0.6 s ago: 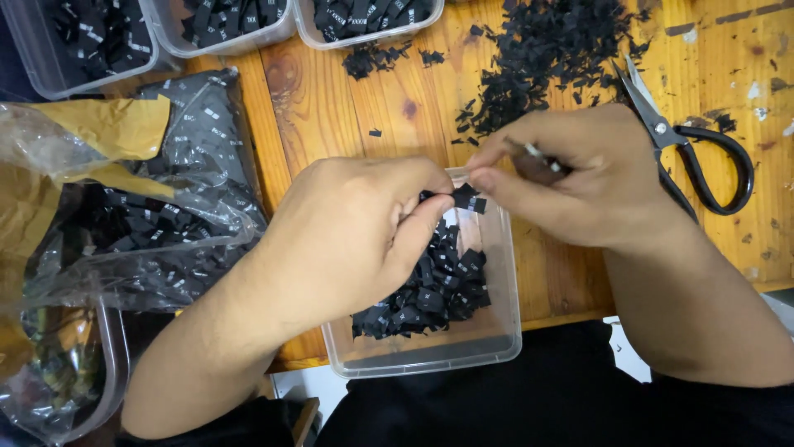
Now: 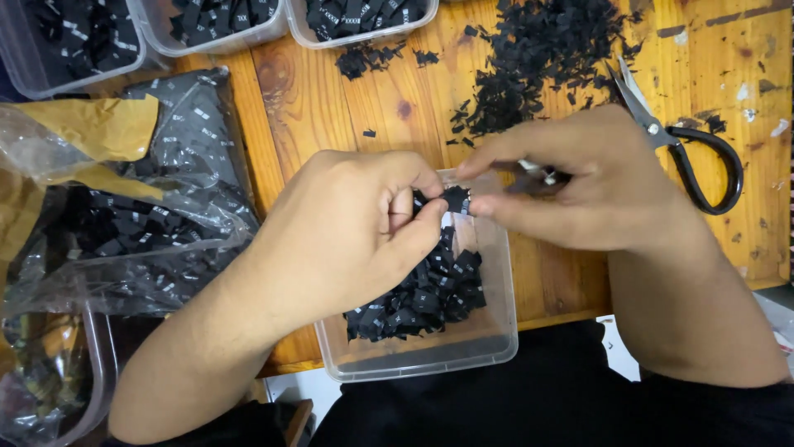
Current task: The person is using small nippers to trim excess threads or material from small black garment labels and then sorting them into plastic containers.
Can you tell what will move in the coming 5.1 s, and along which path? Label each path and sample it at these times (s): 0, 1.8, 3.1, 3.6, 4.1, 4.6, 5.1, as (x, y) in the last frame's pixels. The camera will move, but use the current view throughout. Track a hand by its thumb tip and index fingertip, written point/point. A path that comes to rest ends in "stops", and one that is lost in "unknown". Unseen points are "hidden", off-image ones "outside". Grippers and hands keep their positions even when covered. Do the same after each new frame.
small metal nippers: (538, 174) hidden (528, 120) (508, 145) (524, 129) (536, 121) (537, 129)
clear plastic bag of black labels with yellow tape: (130, 199) (130, 199) (130, 199) (130, 199) (130, 199) (169, 199) (146, 192)
left hand: (443, 205)/(436, 211) (347, 274)/(359, 307) (469, 424)/outside outside outside (165, 250)/(137, 202) (134, 178)/(133, 194)

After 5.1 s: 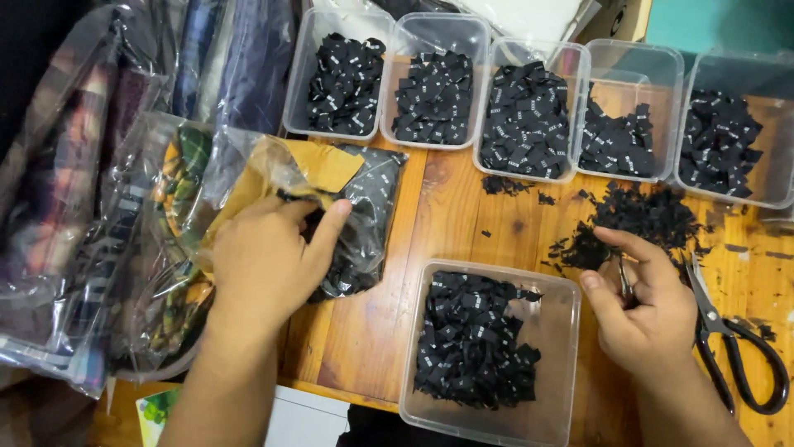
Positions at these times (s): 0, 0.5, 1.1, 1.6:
small metal nippers: (625, 283) (605, 265) (406, 168) (412, 210)
clear plastic bag of black labels with yellow tape: (325, 217) (288, 212) (306, 222) (333, 233)
left hand: (341, 209)/(315, 215) (339, 264)/(359, 207) (378, 286)/(365, 215) (294, 227)/(312, 200)
right hand: (591, 275)/(603, 234) (567, 249)/(559, 252) (384, 181)/(403, 186) (398, 219)/(413, 207)

